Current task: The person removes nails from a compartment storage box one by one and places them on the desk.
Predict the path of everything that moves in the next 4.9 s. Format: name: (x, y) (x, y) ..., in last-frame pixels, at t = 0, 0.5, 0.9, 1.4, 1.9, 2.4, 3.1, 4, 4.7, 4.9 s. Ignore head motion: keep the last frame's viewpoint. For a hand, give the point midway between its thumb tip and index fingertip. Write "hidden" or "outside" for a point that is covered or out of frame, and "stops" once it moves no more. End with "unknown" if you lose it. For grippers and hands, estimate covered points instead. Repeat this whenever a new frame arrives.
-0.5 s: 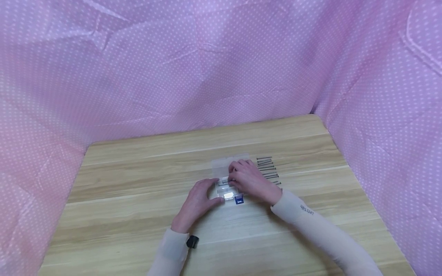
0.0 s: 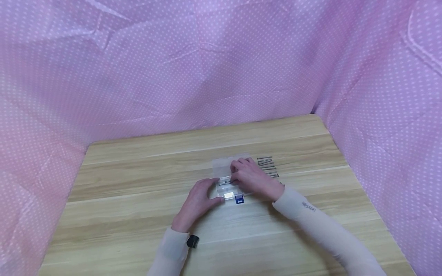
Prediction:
dark metal nail: (231, 182) (237, 182) (238, 182) (239, 183) (239, 183) (240, 182) (241, 177) (245, 176) (250, 175) (252, 175)
right hand: (231, 184) (237, 184) (237, 185) (237, 184) (238, 184) (238, 183) (240, 179) (244, 177) (248, 178) (251, 178)

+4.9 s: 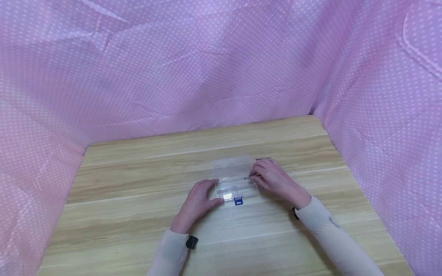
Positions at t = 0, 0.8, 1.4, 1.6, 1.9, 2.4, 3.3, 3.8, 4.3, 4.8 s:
dark metal nail: (251, 176) (262, 170) (266, 162) (265, 160) (265, 158) stops
right hand: (250, 179) (262, 172) (263, 165) (263, 162) (263, 159) (263, 155) stops

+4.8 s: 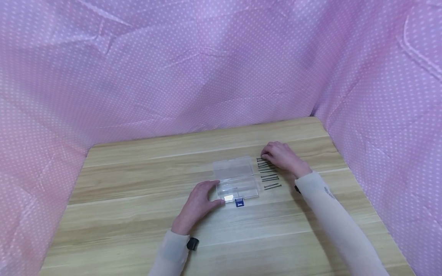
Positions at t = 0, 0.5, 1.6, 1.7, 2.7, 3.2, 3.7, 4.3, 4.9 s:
right hand: (262, 157) (263, 158) (255, 168) (254, 169) (238, 184) (234, 188) (231, 187) stops

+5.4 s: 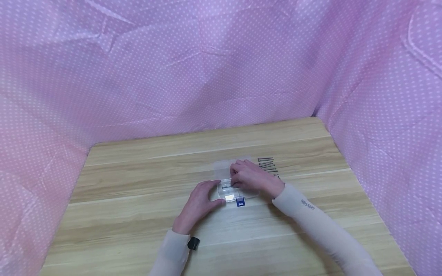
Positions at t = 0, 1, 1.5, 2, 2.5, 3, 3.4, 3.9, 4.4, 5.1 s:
dark metal nail: (231, 187) (235, 187) (237, 186) (237, 185) (238, 186) (238, 186) (238, 186) (240, 186) stops
right hand: (231, 188) (237, 188) (237, 186) (239, 184) (237, 187) (238, 187) (239, 184) (241, 184) stops

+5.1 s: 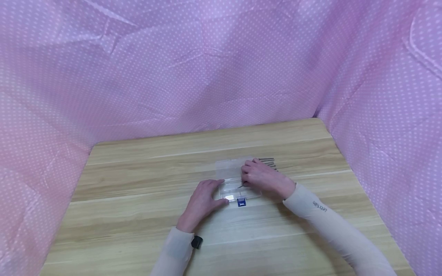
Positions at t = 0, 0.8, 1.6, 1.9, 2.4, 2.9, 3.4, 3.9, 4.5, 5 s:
dark metal nail: (243, 186) (240, 184) (240, 181) (240, 180) (243, 177) (251, 176) (262, 179) (273, 184) (275, 188) (274, 189)
right hand: (244, 186) (237, 189) (237, 186) (238, 185) (241, 182) (248, 180) (260, 182) (270, 187) (273, 193) (271, 193)

